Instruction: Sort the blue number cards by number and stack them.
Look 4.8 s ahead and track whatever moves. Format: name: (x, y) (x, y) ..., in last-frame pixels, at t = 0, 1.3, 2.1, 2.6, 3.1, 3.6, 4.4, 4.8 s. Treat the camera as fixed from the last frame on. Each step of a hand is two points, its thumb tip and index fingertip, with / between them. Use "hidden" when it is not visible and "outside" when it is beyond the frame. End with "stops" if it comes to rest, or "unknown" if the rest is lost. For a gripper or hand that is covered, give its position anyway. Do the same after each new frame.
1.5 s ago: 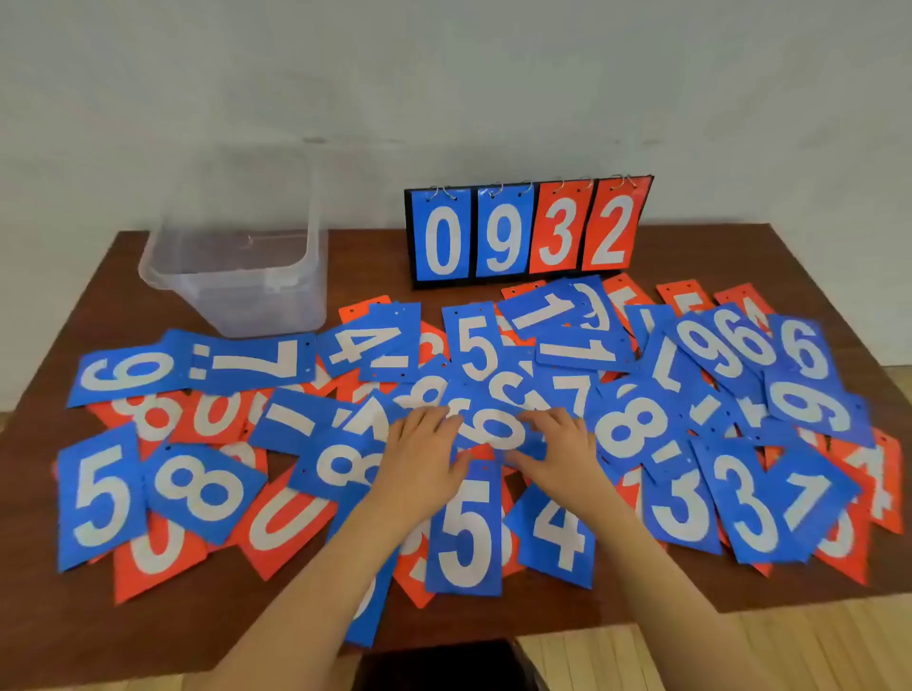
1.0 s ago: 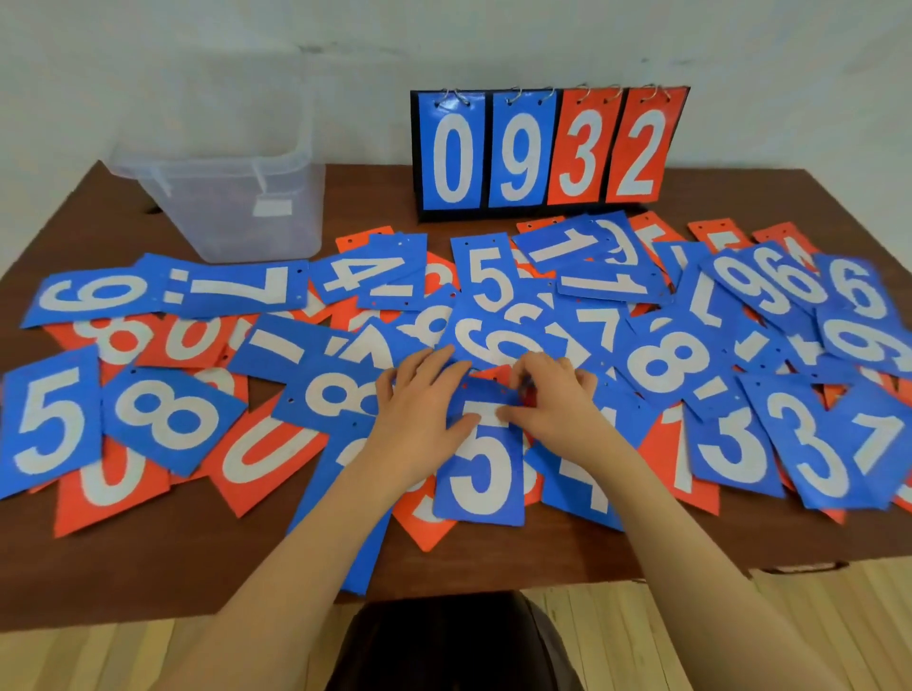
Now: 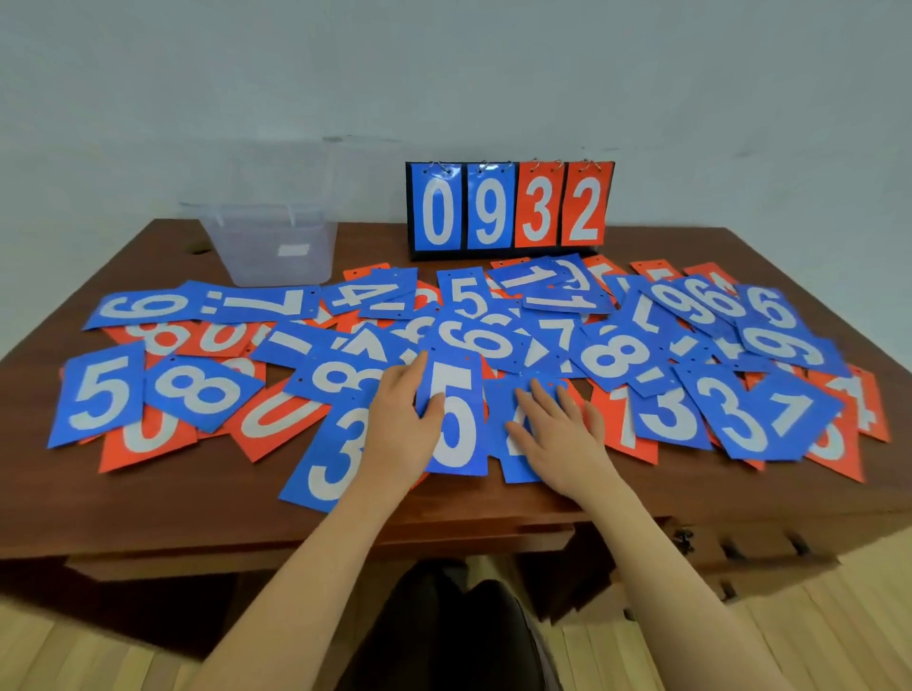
stack of blue number cards: hidden (457, 381) (443, 369) (448, 363) (424, 329) (399, 323) (322, 382) (322, 369)
blue 4 card: (522, 430) (462, 382) hidden hidden hidden hidden hidden hidden
blue 1 card: hidden (524, 422) (560, 390) (452, 370) hidden hidden hidden hidden
blue 9 card: (476, 339) (476, 339) (476, 339) (483, 340) (490, 340) (495, 309) (326, 383) hidden
left hand: (438, 386)/(419, 340) (442, 366)/(415, 309) (424, 353)/(408, 299) (430, 344)/(399, 294) (407, 311)/(381, 269) (380, 305)/(361, 256) (295, 364)/(258, 319) (293, 355)/(263, 313)
right hand: (510, 417)/(519, 382) (528, 368)/(540, 353) (588, 342)/(594, 323) (490, 322)/(499, 299) (492, 345)/(518, 324) (539, 289)/(558, 262) (413, 363)/(433, 343) (420, 368)/(439, 341)

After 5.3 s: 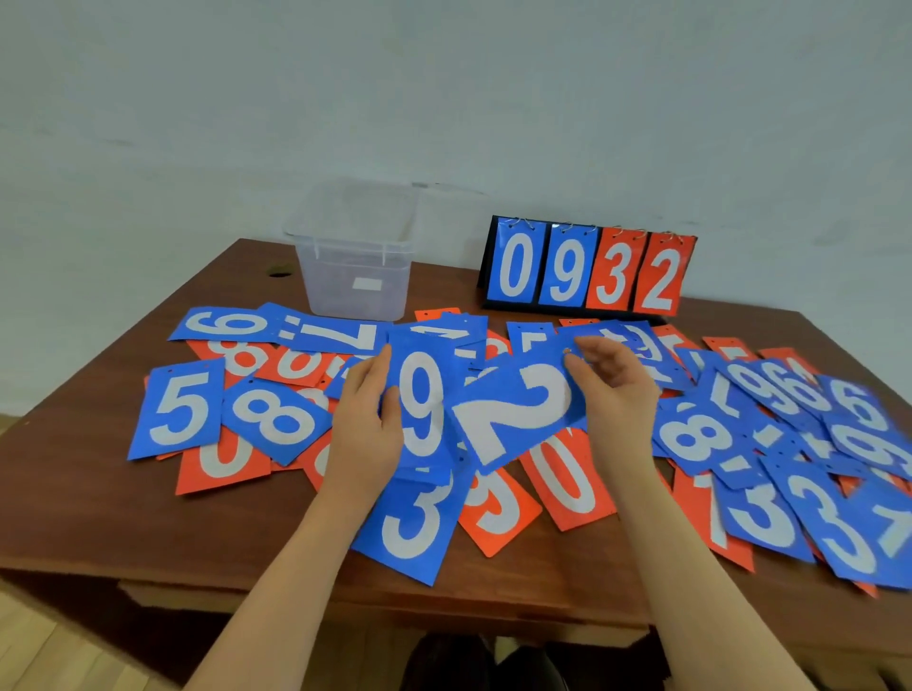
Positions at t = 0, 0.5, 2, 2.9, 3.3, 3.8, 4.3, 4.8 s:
stack of blue number cards: (420, 402) (419, 444) (357, 451) (339, 436) (385, 416) (428, 390) (422, 396) (440, 407)
blue 2 card: (517, 403) (421, 453) hidden hidden hidden hidden hidden hidden
blue 3 card: (415, 516) (415, 516) (363, 449) hidden hidden hidden hidden hidden
blue 8 card: (441, 424) (441, 424) (441, 424) (437, 393) (448, 389) (471, 371) (423, 387) hidden
blue 8 card: hidden hidden hidden hidden hidden hidden (483, 392) (508, 433)
left hand: (393, 383)/(385, 336) (403, 421)/(383, 361) (334, 428)/(296, 377) (313, 417)/(267, 372) (371, 402)/(327, 360) (422, 377)/(391, 334) (398, 381)/(363, 343) (416, 390)/(387, 347)
right hand: (571, 352)/(578, 340) (455, 381)/(457, 358) (427, 392)/(440, 363) (474, 390)/(487, 367) (478, 391)/(493, 380) (496, 377)/(514, 362) (487, 397)/(486, 378) (504, 414)/(527, 378)

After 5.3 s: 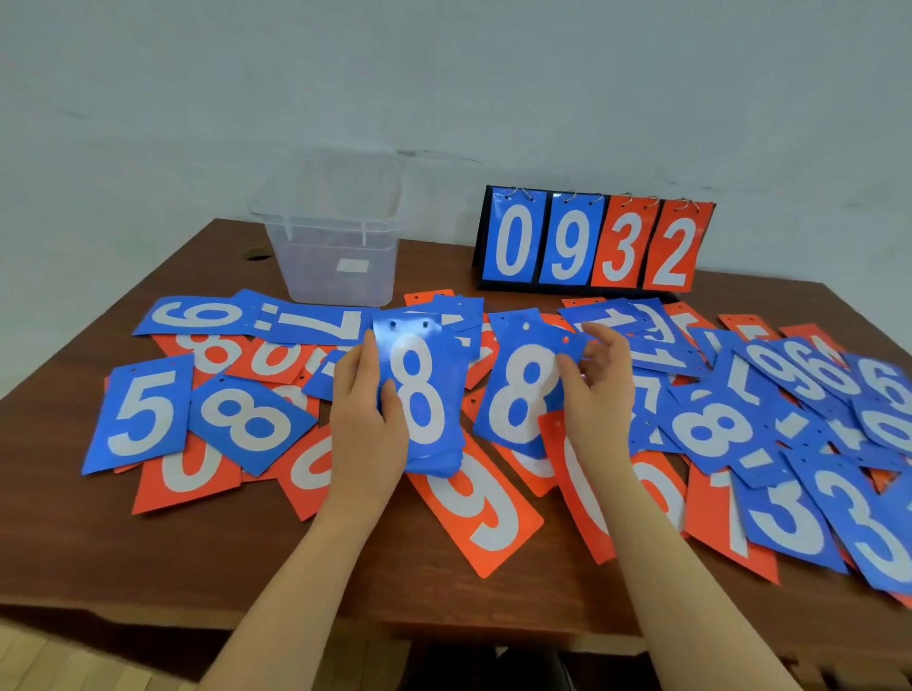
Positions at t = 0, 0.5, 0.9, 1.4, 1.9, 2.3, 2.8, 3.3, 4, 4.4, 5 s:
stack of blue number cards: (419, 395) (465, 409) (503, 417) (514, 408) (481, 405) (506, 406) (563, 443) (548, 434) (546, 425) (542, 428) (504, 414)
blue 8 card: (524, 388) (505, 416) (506, 418) hidden hidden hidden hidden hidden hidden hidden hidden
blue 5 card: hidden hidden (585, 393) (591, 393) (604, 371) (551, 464) (565, 445) hidden hidden hidden hidden
blue 8 card: (712, 429) (712, 429) (712, 429) (712, 429) (712, 429) (712, 429) (643, 412) (638, 422) (657, 391) (590, 399) (504, 410)
blue 4 card: hidden hidden hidden hidden hidden hidden hidden (609, 391) (609, 391) (589, 393) (567, 396)
red 0 card: (584, 489) (587, 545) stops
left hand: (386, 375)/(362, 323) (453, 384)/(433, 332) (476, 391)/(449, 340) (488, 383)/(464, 338) (456, 380)/(428, 329) (478, 395)/(462, 333) (538, 410)/(521, 355) (521, 404)/(503, 360) (518, 399)/(494, 352) (524, 403)/(499, 352) (484, 397)/(456, 351)
right hand: (565, 353)/(582, 325) (550, 374)/(568, 352) (595, 391)/(614, 375) (616, 409)/(630, 381) (655, 343)/(674, 328) (580, 399)/(593, 377) (631, 393)/(643, 371) (645, 422)/(660, 402) (688, 395)/(708, 368) (616, 401)/(644, 379) (569, 390)/(604, 402)

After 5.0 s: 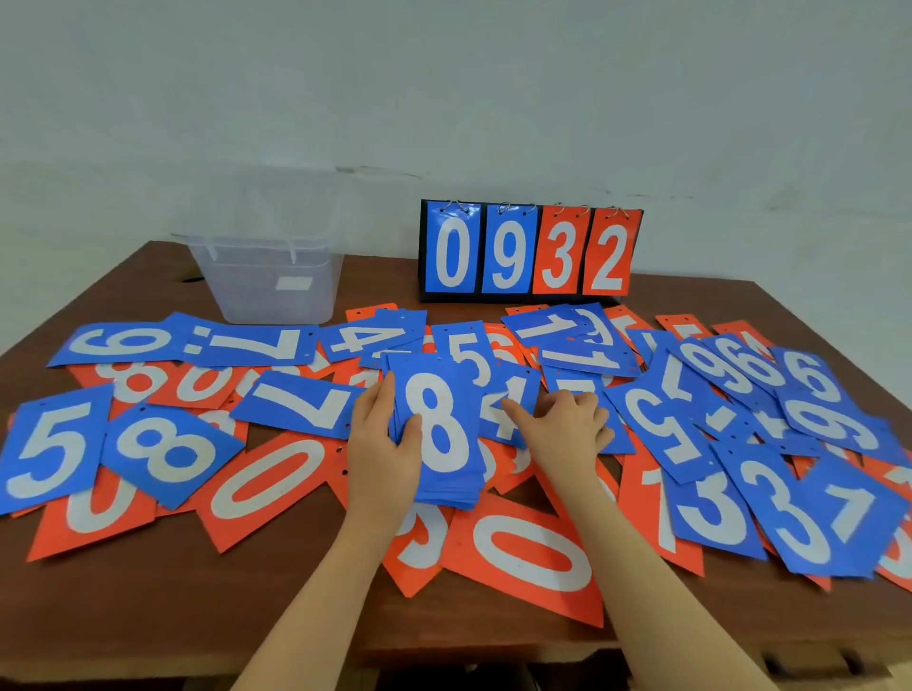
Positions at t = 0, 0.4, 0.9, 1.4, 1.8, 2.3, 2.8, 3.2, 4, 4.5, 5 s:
stack of blue number cards: (435, 426) (426, 428) (424, 435) (417, 426) (410, 414) (388, 348) (365, 358) (406, 389) (460, 435) (455, 433) (457, 406)
blue 4 card: (506, 403) (506, 411) (512, 413) (514, 370) (410, 403) hidden hidden hidden hidden hidden hidden
blue 5 card: (466, 355) (466, 355) (466, 355) (466, 355) (466, 355) (449, 363) (463, 340) (478, 388) (463, 429) hidden hidden
blue 7 card: (581, 399) (581, 399) (581, 399) (581, 399) (581, 399) (581, 399) (581, 399) (581, 399) (541, 428) (533, 437) (522, 375)
left hand: (413, 410)/(384, 365) (405, 412)/(377, 367) (402, 418)/(374, 374) (389, 411)/(357, 365) (387, 399)/(345, 355) (368, 336)/(336, 301) (343, 348)/(308, 307) (393, 376)/(364, 325) (438, 415)/(407, 369) (434, 416)/(404, 375) (436, 392)/(400, 344)
right hand: (504, 398)/(542, 407) (506, 414)/(541, 400) (496, 424)/(556, 411) (533, 390)/(557, 357) (442, 402)/(451, 380) (455, 343)/(486, 328) (487, 312)/(500, 297) (514, 350)/(525, 330) (539, 440)/(530, 429) (528, 441)/(564, 421) (557, 386)/(570, 360)

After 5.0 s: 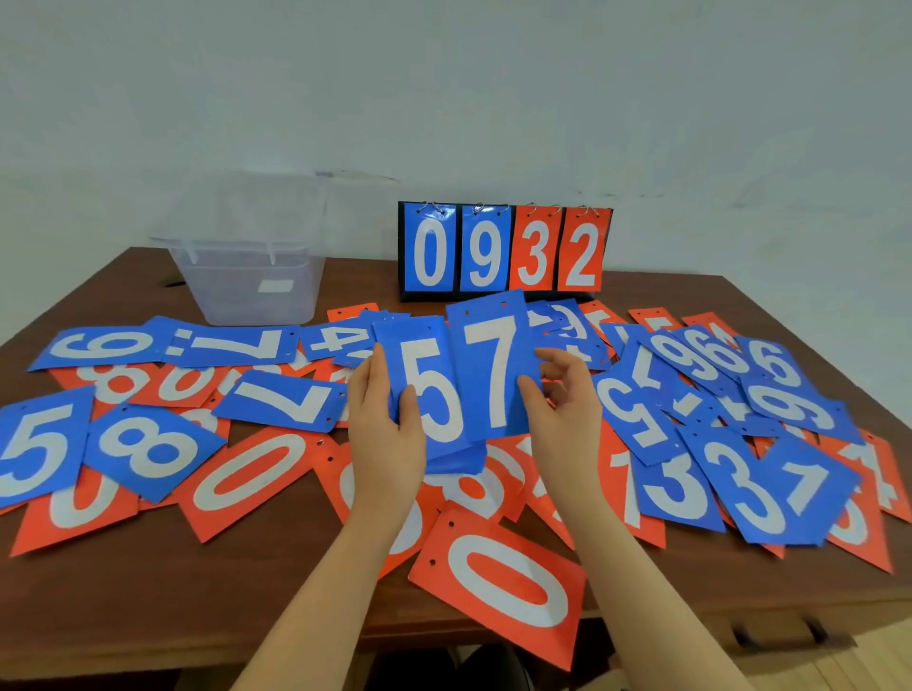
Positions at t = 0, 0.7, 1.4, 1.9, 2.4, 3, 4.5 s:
stack of blue number cards: (430, 395) (564, 399) (565, 355) (551, 354) (594, 347) (577, 387) (594, 382)
blue 7 card: (493, 365) (553, 393) hidden hidden hidden hidden hidden
blue 5 card: (633, 413) (636, 413) (643, 348) (617, 364) (612, 412) (582, 382) hidden
blue 3 card: (741, 486) (741, 486) (741, 486) (741, 486) (741, 486) (741, 486) (645, 393)
left hand: (409, 382)/(375, 337) (547, 392)/(511, 348) (547, 351)/(526, 313) (540, 346)/(522, 305) (566, 348)/(568, 297) (561, 379)/(549, 327) (573, 383)/(560, 334)
right hand: (526, 373)/(537, 349) (645, 415)/(669, 406) (673, 350)/(679, 339) (654, 359)/(661, 344) (646, 385)/(635, 374) (609, 367)/(636, 323) (687, 388)/(711, 358)

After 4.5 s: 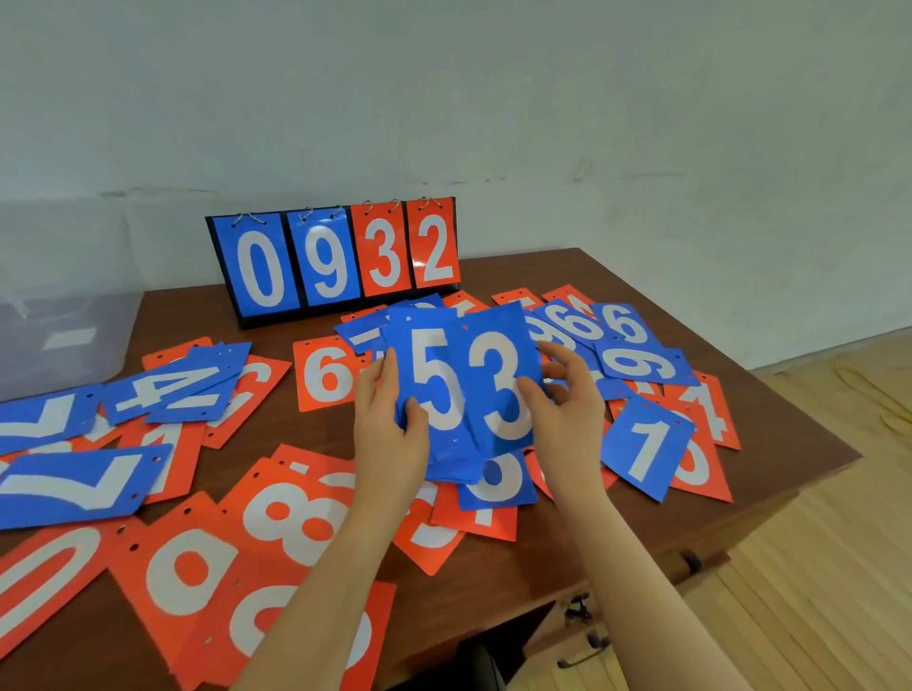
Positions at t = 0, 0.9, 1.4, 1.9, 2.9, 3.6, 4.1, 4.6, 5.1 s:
stack of blue number cards: (432, 388) (399, 432) (386, 425) (475, 430) (478, 434) (456, 416) (451, 391) (433, 381) (418, 410)
blue 3 card: (500, 382) (400, 434) hidden hidden hidden hidden hidden hidden hidden
blue 3 card: (496, 477) (486, 452) (504, 401) (478, 426) hidden hidden hidden hidden hidden
blue 1 card: (647, 446) (647, 446) (647, 446) (647, 446) (572, 451) (511, 402) (451, 390) hidden hidden
blue 7 card: hidden (539, 382) (539, 382) (539, 382) (539, 382) (536, 382) (534, 382) (545, 363) (523, 367)
blue 2 card: (502, 352) (502, 352) (502, 352) (502, 352) (502, 352) (502, 352) (502, 352) (493, 332) (433, 377)
left hand: (410, 393)/(388, 342) (374, 428)/(340, 374) (360, 423)/(326, 371) (457, 421)/(422, 369) (456, 422)/(427, 378) (455, 405)/(424, 362) (430, 380)/(400, 342) (411, 373)/(383, 333) (394, 391)/(374, 339)
right hand: (522, 374)/(538, 340) (480, 456)/(528, 441) (525, 388)/(539, 377) (509, 407)/(522, 388) (558, 452)/(605, 439) (535, 406)/(554, 380) (531, 379)/(557, 363) (557, 360)/(574, 336) (566, 332)/(587, 315)

